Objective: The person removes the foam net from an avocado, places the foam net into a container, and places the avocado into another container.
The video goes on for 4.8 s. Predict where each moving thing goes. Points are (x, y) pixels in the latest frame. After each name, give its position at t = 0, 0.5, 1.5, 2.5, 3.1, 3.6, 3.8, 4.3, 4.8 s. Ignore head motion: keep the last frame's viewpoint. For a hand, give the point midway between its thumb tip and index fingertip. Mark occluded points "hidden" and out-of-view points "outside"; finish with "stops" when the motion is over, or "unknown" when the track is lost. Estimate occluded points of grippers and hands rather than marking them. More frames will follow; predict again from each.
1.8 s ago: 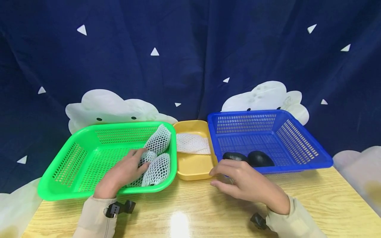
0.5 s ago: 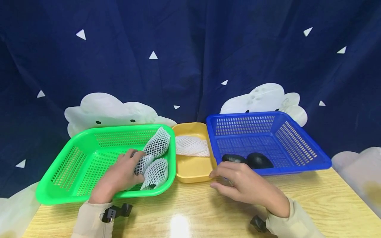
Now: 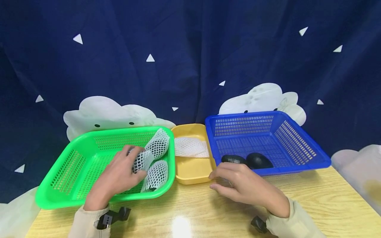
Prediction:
dark green avocado: (139, 162) (138, 162) (160, 172) (183, 194) (196, 213) (195, 215) (194, 217) stops
white foam net: (142, 161) (141, 161) (164, 170) (187, 190) (200, 211) (199, 214) (198, 215) stops
left hand: (146, 160) (147, 157) (172, 169) (195, 194) (209, 210) (207, 214) (208, 217) (206, 214) (203, 212)
right hand: (212, 183) (212, 184) (209, 189) (207, 190) (213, 191) (211, 205) (212, 209) (215, 215) (211, 214)

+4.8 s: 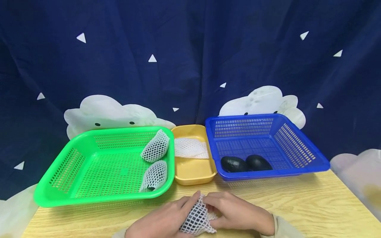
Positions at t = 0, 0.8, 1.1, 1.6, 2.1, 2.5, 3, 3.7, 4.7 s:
dark green avocado: (193, 219) (197, 219) (198, 218) (200, 218) (202, 217) (202, 217) (203, 218) (205, 218) (211, 218)
right hand: (209, 215) (205, 218) (203, 217) (197, 220) (200, 220) (198, 220) (199, 221) (202, 221) (208, 219)

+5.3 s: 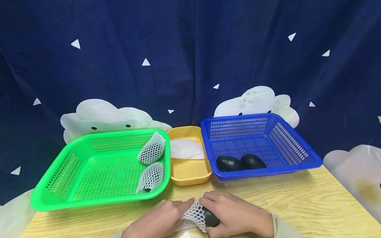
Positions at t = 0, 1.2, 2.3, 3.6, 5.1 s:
white foam net: (192, 214) (188, 210) (185, 203) (189, 183) (189, 149)
left hand: (191, 211) (184, 202) (182, 199) (183, 182) (186, 151)

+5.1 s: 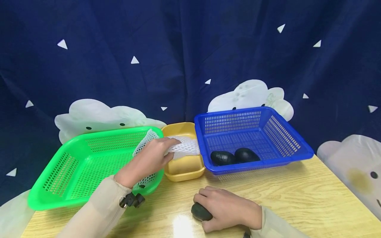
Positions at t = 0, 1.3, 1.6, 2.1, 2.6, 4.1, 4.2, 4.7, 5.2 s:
white foam net: (182, 146) (188, 140) (189, 145) (190, 150) (189, 152) (185, 149) (185, 150) (183, 162) (183, 162)
left hand: (178, 147) (180, 143) (181, 146) (183, 154) (184, 156) (182, 147) (182, 146) (177, 147) (174, 146)

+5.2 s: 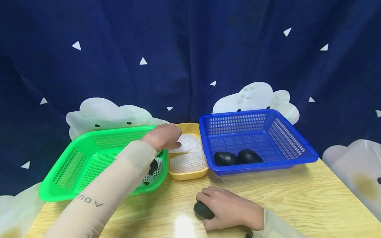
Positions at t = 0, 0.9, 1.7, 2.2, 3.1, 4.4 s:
dark green avocado: (206, 210) (206, 210) (205, 210) (205, 210) (205, 209) (213, 197)
left hand: (178, 145) (170, 148) (177, 152) (186, 158) (196, 175) (199, 181)
right hand: (205, 213) (203, 213) (204, 213) (204, 213) (204, 213) (209, 199)

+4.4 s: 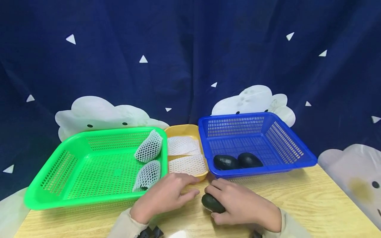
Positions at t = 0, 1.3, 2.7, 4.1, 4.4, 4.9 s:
dark green avocado: (215, 203) (235, 182) (250, 152) (264, 151) (266, 153) (265, 157)
left hand: (201, 186) (205, 200) stops
right hand: (212, 205) (228, 183) (245, 154) (259, 154) (263, 156) (262, 159)

